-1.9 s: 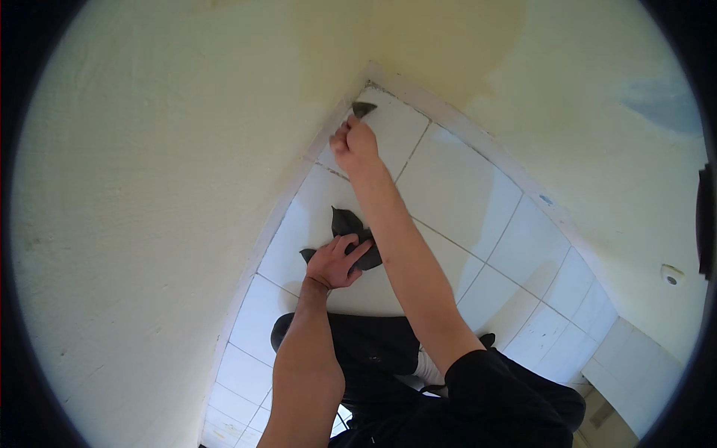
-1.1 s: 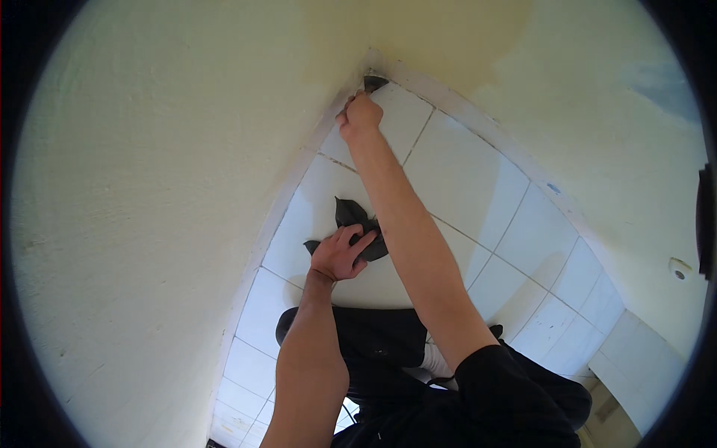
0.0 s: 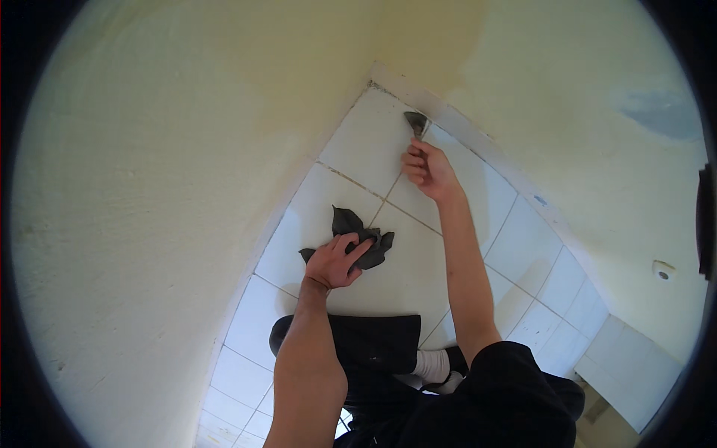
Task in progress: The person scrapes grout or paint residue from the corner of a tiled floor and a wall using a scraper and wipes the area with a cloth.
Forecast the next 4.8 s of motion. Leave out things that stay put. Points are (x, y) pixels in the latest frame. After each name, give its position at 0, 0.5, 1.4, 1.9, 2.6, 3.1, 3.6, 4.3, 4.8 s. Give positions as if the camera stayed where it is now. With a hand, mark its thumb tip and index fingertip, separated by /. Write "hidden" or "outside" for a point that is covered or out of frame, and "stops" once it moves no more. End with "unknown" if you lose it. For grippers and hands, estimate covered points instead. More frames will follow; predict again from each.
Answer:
metal scraper: (417, 128) (426, 141) (429, 127) (430, 122) (429, 129) (431, 125) (424, 127) (420, 126) (413, 116)
right hand: (414, 140)/(420, 153) (435, 158)/(442, 160) (437, 138)/(437, 128) (441, 130)/(441, 121) (439, 139)/(437, 128) (440, 134)/(438, 125) (434, 137)/(432, 127) (429, 135)/(427, 125) (428, 130)/(426, 119)

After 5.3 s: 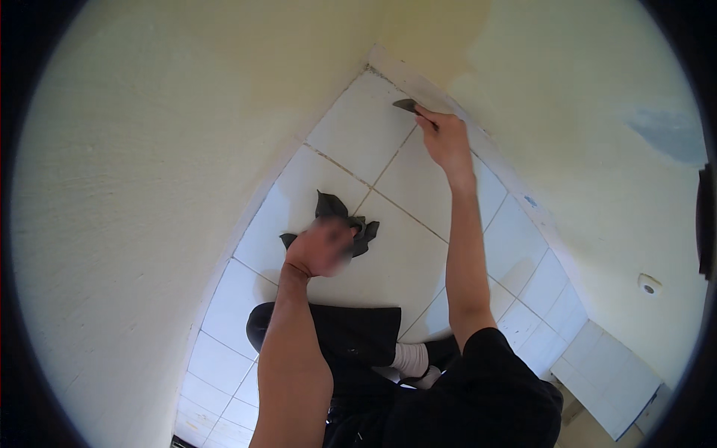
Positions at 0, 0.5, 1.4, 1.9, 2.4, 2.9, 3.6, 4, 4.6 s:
metal scraper: (411, 108) (408, 106) (401, 101) (392, 91) (382, 88) (386, 89) (382, 84) stops
right hand: (419, 117)/(417, 107) (416, 115)/(415, 104) (405, 110)/(404, 100) (398, 102)/(398, 92) (386, 101)/(384, 89) (392, 98)/(391, 88) (393, 96)/(392, 88) (380, 93)/(378, 83) (386, 94)/(385, 82)

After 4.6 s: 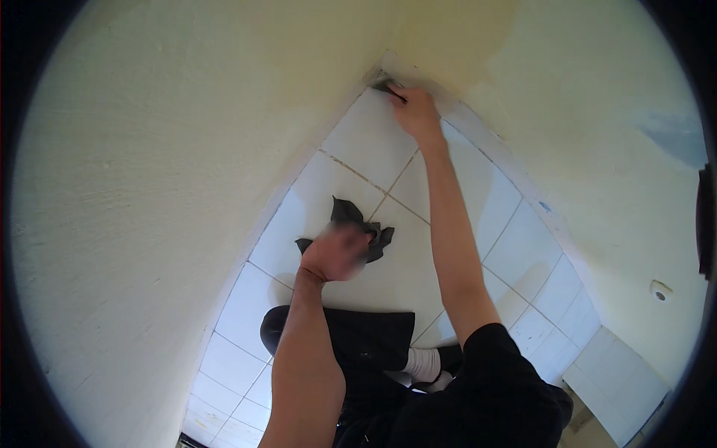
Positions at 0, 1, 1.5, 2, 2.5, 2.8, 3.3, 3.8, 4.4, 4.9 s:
metal scraper: (387, 87) (393, 105) (381, 97) (378, 89) (377, 86) (378, 89) (376, 85) (378, 86) (373, 93) (393, 104)
right hand: (394, 100)/(393, 88) (396, 117)/(397, 108) (370, 110)/(362, 113) (369, 94)/(357, 102) (370, 90)/(359, 95) (371, 90)/(360, 96) (370, 84)/(360, 91) (371, 85)/(362, 92) (371, 92)/(362, 100) (398, 117)/(403, 122)

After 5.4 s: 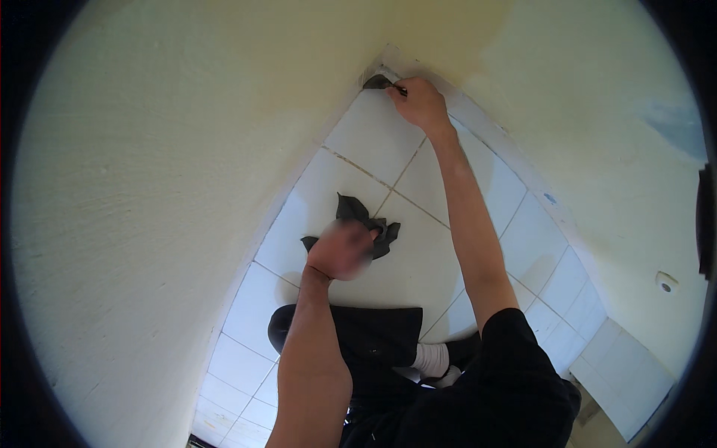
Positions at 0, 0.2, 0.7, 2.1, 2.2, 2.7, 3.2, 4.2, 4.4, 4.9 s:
metal scraper: (384, 84) (384, 84) (390, 81) (394, 89) (399, 87) (410, 93) (416, 243) (412, 233) stops
dark gray cloth: (358, 226) (356, 226) (360, 225) (354, 228) (356, 227) (358, 226) (353, 225) (353, 144) (355, 120) (379, 103)
left hand: (357, 256)/(377, 233) (357, 257)/(375, 232) (358, 257)/(377, 233) (357, 257)/(376, 233) (355, 258)/(374, 233) (357, 257)/(374, 233) (356, 251)/(369, 224) (365, 130)/(346, 120) (361, 102)/(347, 89) (390, 93)/(384, 80)
right hand: (390, 90)/(397, 93) (393, 95)/(399, 96) (400, 89)/(406, 90) (420, 101)/(406, 84) (429, 103)/(409, 81) (439, 116)/(419, 93) (417, 259)/(425, 249) (409, 250)/(421, 240) stops

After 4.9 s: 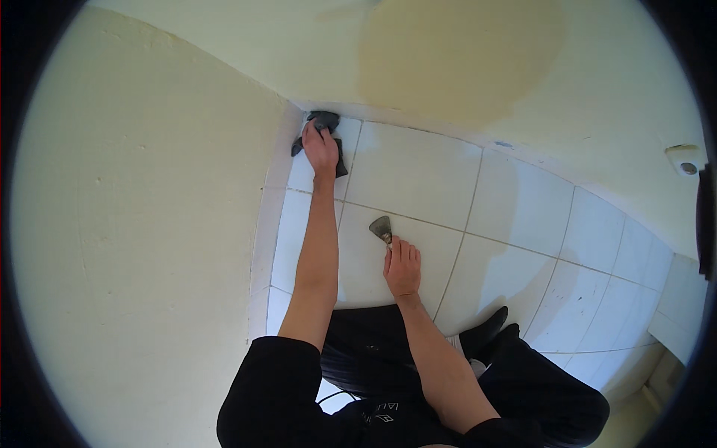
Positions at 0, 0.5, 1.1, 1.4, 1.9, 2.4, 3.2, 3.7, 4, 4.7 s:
metal scraper: (384, 233) (379, 233) (381, 232) (382, 230) (380, 234) (375, 233) (382, 233) (381, 231) (382, 234) (438, 149)
dark gray cloth: (322, 139) (568, 241) (316, 148) (391, 156) (583, 288) (311, 151) (575, 268) (325, 237) stops
left hand: (324, 128)/(318, 120) (570, 225)/(577, 224) (309, 141)/(314, 133) (413, 147)/(401, 132) (598, 268)/(599, 267) (315, 129)/(315, 125) (571, 244)/(584, 226) (339, 242)/(329, 223) (348, 240)/(341, 218) (349, 244)/(342, 222)
right hand: (389, 251)/(395, 237) (385, 250)/(391, 236) (386, 250)/(393, 238) (389, 253)/(395, 241) (387, 252)/(393, 239) (382, 250)/(389, 238) (388, 253)/(395, 241) (386, 250)/(393, 237) (389, 251)/(394, 237) (454, 168)/(444, 150)

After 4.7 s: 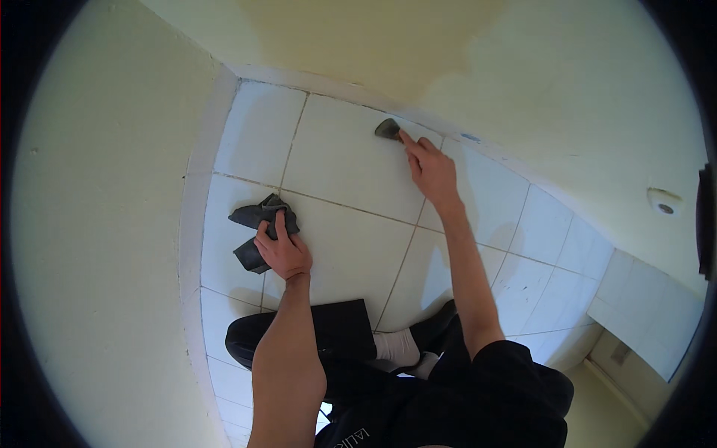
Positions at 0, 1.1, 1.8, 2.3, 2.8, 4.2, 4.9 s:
metal scraper: (394, 133) (376, 120) (361, 114) (343, 110) (363, 118) (348, 114) (325, 107)
right hand: (410, 155)/(402, 135) (392, 132)/(378, 120) (377, 130)/(365, 118) (360, 123)/(354, 112) (373, 128)/(367, 118) (355, 125)/(353, 112) (333, 119)/(331, 107)

